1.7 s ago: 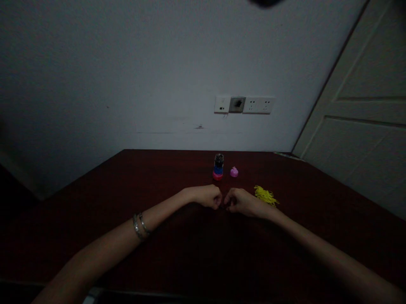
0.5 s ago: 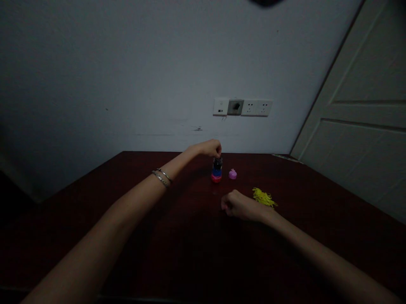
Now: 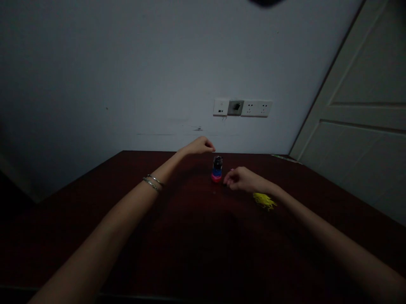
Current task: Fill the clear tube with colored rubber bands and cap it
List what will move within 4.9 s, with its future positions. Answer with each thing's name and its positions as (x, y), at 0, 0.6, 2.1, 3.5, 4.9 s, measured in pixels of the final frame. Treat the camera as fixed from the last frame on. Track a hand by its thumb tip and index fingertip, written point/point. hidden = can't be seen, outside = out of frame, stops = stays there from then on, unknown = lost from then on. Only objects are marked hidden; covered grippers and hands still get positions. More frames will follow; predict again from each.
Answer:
left hand: (213, 152)/(214, 154) (199, 169)/(198, 173) (198, 171)/(198, 175) (199, 170)/(199, 175) (232, 220)/(232, 220)
right hand: (232, 187)/(224, 186) (223, 157)/(218, 157) (208, 151)/(214, 162) (219, 160)/(215, 159) (228, 183)/(223, 181)

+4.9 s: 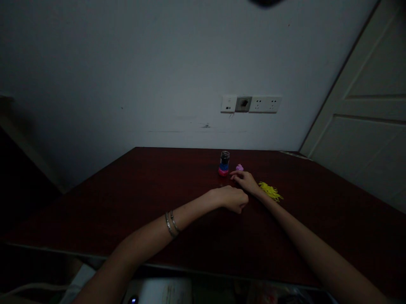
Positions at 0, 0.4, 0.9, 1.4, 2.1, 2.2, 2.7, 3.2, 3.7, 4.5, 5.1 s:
clear tube of colored rubber bands: (224, 164) (224, 164) (224, 164) (224, 164) (224, 164) (224, 164) (225, 164) (239, 168) stops
small bunch of yellow rubber bands: hidden hidden hidden hidden hidden hidden hidden hidden (262, 184) (251, 156) (240, 160)
left hand: (239, 210)/(239, 211) (239, 209)/(239, 209) (226, 149)/(228, 150) (226, 150)/(227, 151) (224, 152)/(223, 145) (226, 158)/(224, 147) (229, 166)/(227, 159) (242, 172)/(242, 164) (244, 175)/(244, 167) (243, 177)/(243, 171) (243, 177)/(243, 170)
right hand: (235, 177)/(230, 175) (235, 177)/(230, 176) (235, 177)/(230, 176) (235, 177)/(230, 176) (235, 177)/(230, 176) (235, 177)/(229, 176) (265, 176)/(262, 174) (267, 190)/(265, 187) (267, 185)/(266, 186) (256, 157)/(254, 159) (244, 160)/(242, 161)

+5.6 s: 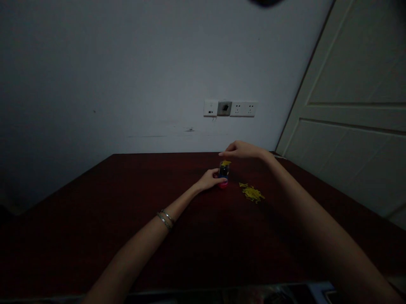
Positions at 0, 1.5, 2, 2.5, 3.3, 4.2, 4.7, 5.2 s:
small bunch of yellow rubber bands: hidden hidden hidden hidden (247, 188) (238, 161) (225, 160) (224, 162)
left hand: (227, 180)/(227, 174) (217, 175)/(218, 173) (215, 172)/(214, 173) (221, 157)/(221, 158) (209, 160)/(212, 159) (202, 175)/(206, 174) stops
right hand: (221, 157)/(229, 162) (215, 156)/(224, 169) (220, 155)/(225, 164) (239, 158)/(246, 167) (251, 194)/(247, 190) (240, 163)/(239, 164) (228, 162)/(227, 161) (226, 165)/(226, 164)

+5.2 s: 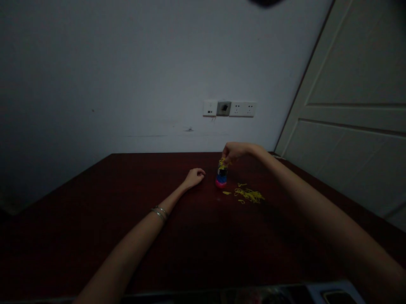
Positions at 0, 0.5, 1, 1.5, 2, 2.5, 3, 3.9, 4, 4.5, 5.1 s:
left hand: (202, 176)/(206, 175) (202, 177)/(206, 175) (202, 177)/(205, 176) (202, 177)/(206, 176) (201, 176)/(206, 175) (205, 175)/(208, 177) (228, 200)/(223, 196) (227, 196)/(227, 198) (227, 195)/(227, 196) (238, 192)/(240, 191) (249, 193)/(246, 188)
right hand: (226, 165)/(225, 164) (221, 157)/(229, 162) (215, 156)/(219, 165) (210, 161)/(220, 177) (216, 160)/(228, 167) (242, 169)/(241, 171) (233, 177)/(230, 176) (242, 186)/(242, 187) (243, 189)/(243, 189) (250, 197)/(245, 194) (252, 192)/(247, 191)

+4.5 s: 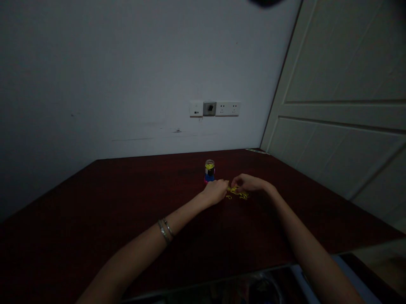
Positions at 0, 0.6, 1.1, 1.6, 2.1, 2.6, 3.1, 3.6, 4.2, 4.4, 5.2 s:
small bunch of yellow rubber bands: hidden (234, 187) (234, 180) (230, 179) (210, 159) (210, 163) (210, 163) (210, 163) (210, 163) (210, 163) hidden
small bunch of yellow rubber bands: hidden hidden hidden hidden hidden hidden hidden hidden (234, 194) (231, 180) (209, 163)
left hand: (225, 189)/(227, 188) (235, 189)/(233, 184) (235, 182)/(235, 182) (227, 178)/(231, 178) (208, 157)/(211, 158) (209, 160)/(213, 161) (205, 153)/(207, 155) (188, 171)/(189, 172) (186, 174)/(190, 175) stops
right hand: (237, 193)/(232, 190) (238, 187)/(234, 188) (235, 182)/(234, 180) (236, 187)/(234, 185) (238, 187)/(234, 186) (237, 188)/(235, 186) (233, 182)/(231, 181) (233, 192)/(229, 190) (239, 195)/(236, 195) (233, 182)/(231, 182) (211, 162)/(209, 162)

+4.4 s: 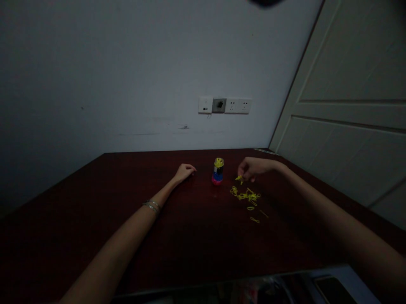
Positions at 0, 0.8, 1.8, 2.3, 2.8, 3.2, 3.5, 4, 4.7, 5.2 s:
small bunch of yellow rubber bands: (240, 179) (218, 160) hidden hidden (219, 164) stops
left hand: (192, 171)/(196, 172) (192, 171)/(196, 172) (193, 171)/(196, 172) (193, 171)/(196, 172) (192, 170)/(196, 171) (202, 177)/(205, 177) (240, 200)/(242, 197) (250, 201)/(247, 194) (247, 201)/(250, 191) (252, 209)/(247, 203)
right hand: (244, 181)/(241, 181) (221, 159)/(219, 159) unknown

